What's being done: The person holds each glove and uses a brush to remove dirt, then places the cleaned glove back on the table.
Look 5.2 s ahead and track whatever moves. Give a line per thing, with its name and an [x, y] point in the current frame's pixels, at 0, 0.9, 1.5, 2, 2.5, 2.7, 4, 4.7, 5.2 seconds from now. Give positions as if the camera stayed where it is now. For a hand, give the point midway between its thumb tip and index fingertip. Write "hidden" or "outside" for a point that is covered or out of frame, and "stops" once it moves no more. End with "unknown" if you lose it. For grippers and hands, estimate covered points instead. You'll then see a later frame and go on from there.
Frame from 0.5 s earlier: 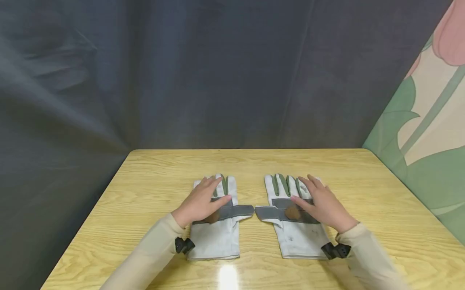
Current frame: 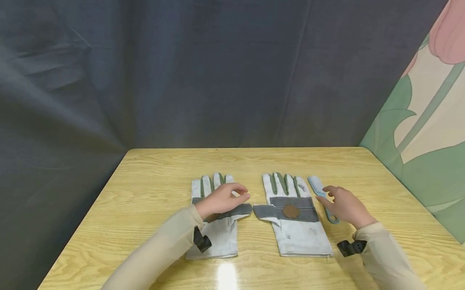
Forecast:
white and gray work glove: [294, 216] [295, 216] [296, 216] [296, 214] [293, 216] [290, 216] [252, 193] stops
light blue brush: [320, 196] [322, 197] [322, 197] [322, 197] [321, 197] [321, 196] [265, 178] [259, 182] [262, 183]
left hand: [254, 194] [281, 215] [284, 206] [287, 200] [283, 202] [281, 199] [240, 173] stops
right hand: [325, 195] [332, 204] [331, 206] [332, 207] [332, 210] [331, 206] [279, 187] [273, 191] [277, 191]

